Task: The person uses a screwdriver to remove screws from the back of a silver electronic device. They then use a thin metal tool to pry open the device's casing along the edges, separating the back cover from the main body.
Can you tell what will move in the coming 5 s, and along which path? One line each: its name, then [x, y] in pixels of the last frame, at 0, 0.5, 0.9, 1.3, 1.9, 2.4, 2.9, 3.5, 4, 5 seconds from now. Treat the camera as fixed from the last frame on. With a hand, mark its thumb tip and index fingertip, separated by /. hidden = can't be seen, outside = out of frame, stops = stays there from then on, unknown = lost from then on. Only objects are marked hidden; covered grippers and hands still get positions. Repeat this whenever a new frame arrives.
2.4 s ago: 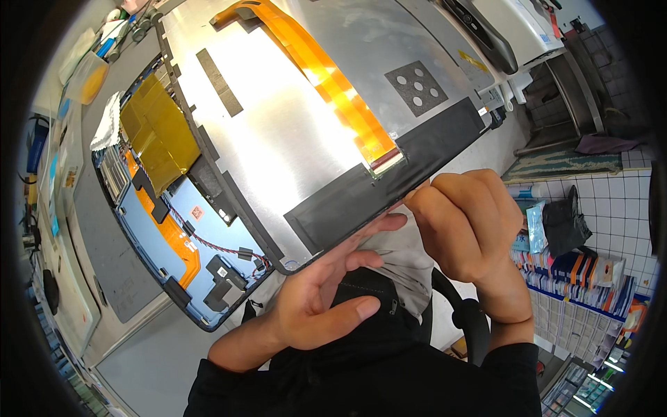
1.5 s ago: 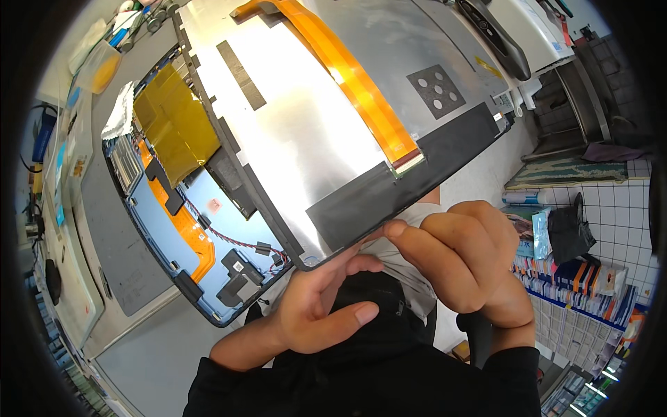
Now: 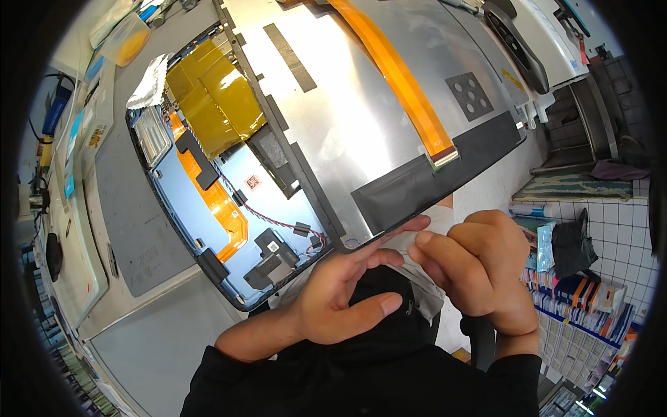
silver display panel with orange ribbon cable: [379, 92] [380, 91] [383, 91] [382, 91] [380, 93] [396, 90] stops
left hand: [388, 304]/[410, 213] [397, 305]/[392, 225] [389, 303]/[393, 223] [390, 305]/[400, 227] [384, 306]/[398, 223] [385, 291]/[413, 219] [394, 276]/[421, 243] [365, 290]/[418, 229] [365, 286]/[419, 228] [377, 283]/[414, 235]
right hand: [416, 247]/[425, 232] [414, 247]/[409, 220] [428, 232]/[414, 217] [425, 236]/[423, 217] [428, 265]/[447, 263] [415, 277]/[408, 265] [411, 274]/[377, 247] [406, 276]/[389, 239] [407, 266]/[386, 246] [415, 267]/[379, 235]

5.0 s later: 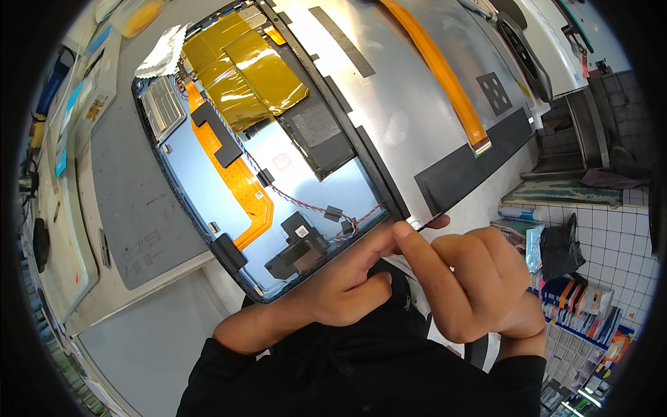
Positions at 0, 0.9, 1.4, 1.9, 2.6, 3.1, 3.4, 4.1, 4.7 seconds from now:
left hand: [392, 274]/[431, 226] [384, 281]/[423, 224] [380, 283]/[429, 215] [382, 284]/[431, 219] [383, 286]/[426, 234] [382, 288]/[423, 215] [383, 286]/[418, 218] [376, 288]/[407, 212] [377, 287]/[402, 213]
right hand: [434, 256]/[407, 222] [418, 258]/[416, 228] [412, 253]/[416, 231] [416, 243]/[411, 225] [414, 239]/[412, 229] [418, 239]/[414, 221] [418, 246]/[410, 227] [413, 255]/[413, 226] [411, 237]/[413, 230]

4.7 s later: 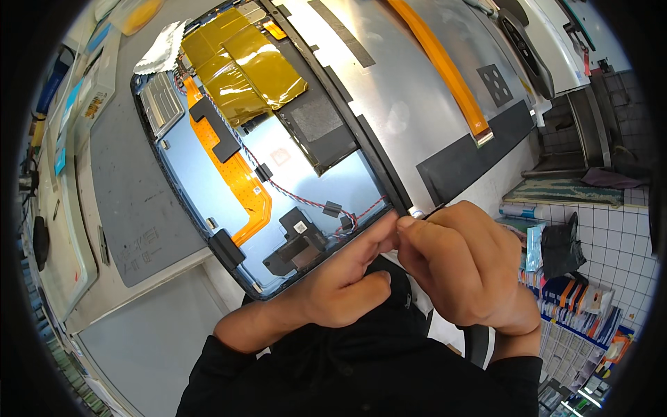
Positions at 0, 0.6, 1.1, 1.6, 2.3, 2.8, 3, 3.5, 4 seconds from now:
thin black adhesive strand: hidden hidden hidden hidden [408, 221] [418, 222] [421, 224] [432, 238] hidden
left hand: [377, 284]/[403, 209] [378, 286]/[404, 204] [379, 282]/[404, 201] [377, 288]/[394, 207] [383, 284]/[401, 202] [386, 280]/[413, 193] [387, 281]/[417, 192] [385, 279]/[405, 191] [387, 280]/[427, 186]
right hand: [411, 233]/[414, 227] [406, 232]/[418, 230] [416, 228]/[416, 212] [413, 228]/[420, 226] [413, 228]/[420, 226] [416, 238]/[425, 229] [415, 239]/[430, 229] [420, 243]/[441, 244] [430, 251]/[441, 237]

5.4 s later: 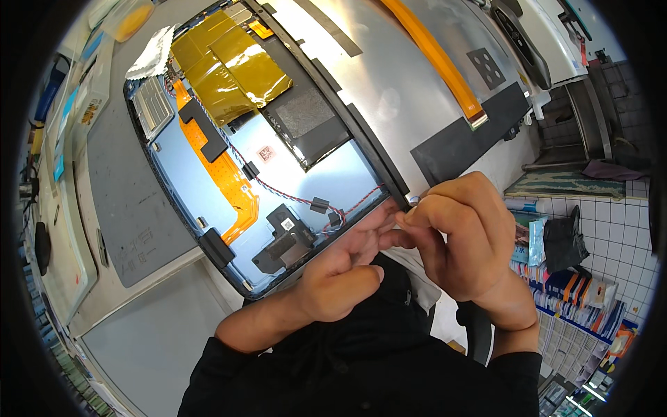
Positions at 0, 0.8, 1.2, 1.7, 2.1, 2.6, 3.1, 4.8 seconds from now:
thin black adhesive strand: hidden [421, 216] [432, 217] hidden hidden hidden [420, 213] [477, 198]
left hand: [369, 276]/[401, 185] [369, 278]/[407, 183] [367, 282]/[402, 184] [372, 279]/[413, 178] [368, 278]/[401, 181] [365, 279]/[399, 184] [366, 279]/[399, 182] [362, 283]/[406, 183]
right hand: [401, 216]/[422, 212] [417, 221]/[438, 219] [425, 221]/[449, 220] [418, 247]/[423, 220] [420, 224]/[413, 213] [408, 233]/[416, 199] [409, 230]/[429, 209] [507, 200]/[522, 186]

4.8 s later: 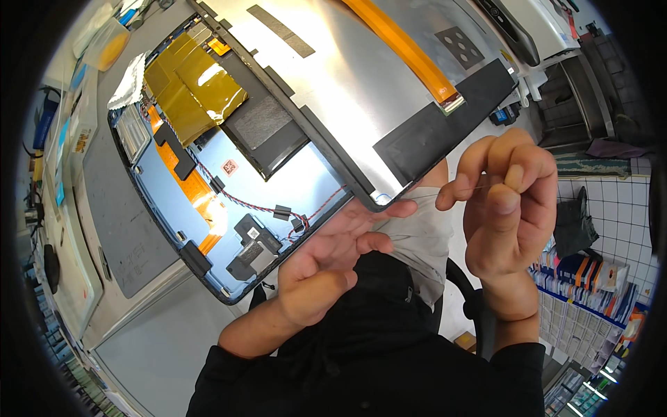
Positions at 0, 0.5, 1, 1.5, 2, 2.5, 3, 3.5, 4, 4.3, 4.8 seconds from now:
thin black adhesive strand: [453, 191] [461, 191] [470, 188] [479, 184] [491, 181] [506, 175] [472, 183] [438, 191] [406, 199] [402, 196] [399, 194]
left hand: [345, 285]/[382, 180] [342, 287]/[381, 179] [344, 290]/[378, 176] [338, 287]/[377, 177] [338, 285]/[372, 176] [336, 287]/[371, 175] [335, 287]/[367, 174] stops
right hand: [488, 191]/[505, 174] [521, 209]/[520, 179] [555, 195]/[545, 164] [574, 187]/[561, 150] [601, 188]/[576, 138] [619, 180]/[596, 153] [634, 179]/[616, 156] [454, 214]/[475, 216] [418, 218]/[418, 195] [415, 231]/[420, 193] [411, 222]/[418, 189]

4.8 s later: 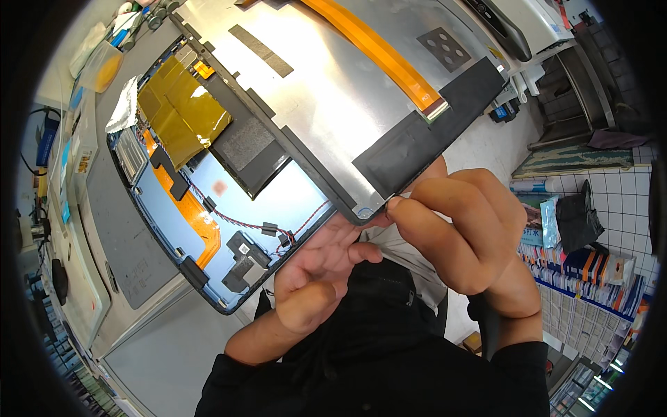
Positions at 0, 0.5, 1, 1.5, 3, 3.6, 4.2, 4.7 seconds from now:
thin black adhesive strand: [389, 204] [416, 200] [434, 193] [459, 182] [491, 169] [500, 170] [593, 146] [612, 141]
right hand: [403, 231]/[406, 199] [423, 190]/[431, 200] [436, 193]/[448, 197] [466, 183]/[484, 170] [549, 164]/[546, 146] [573, 165]/[570, 147] [593, 160]/[587, 133] [611, 152]/[606, 125]

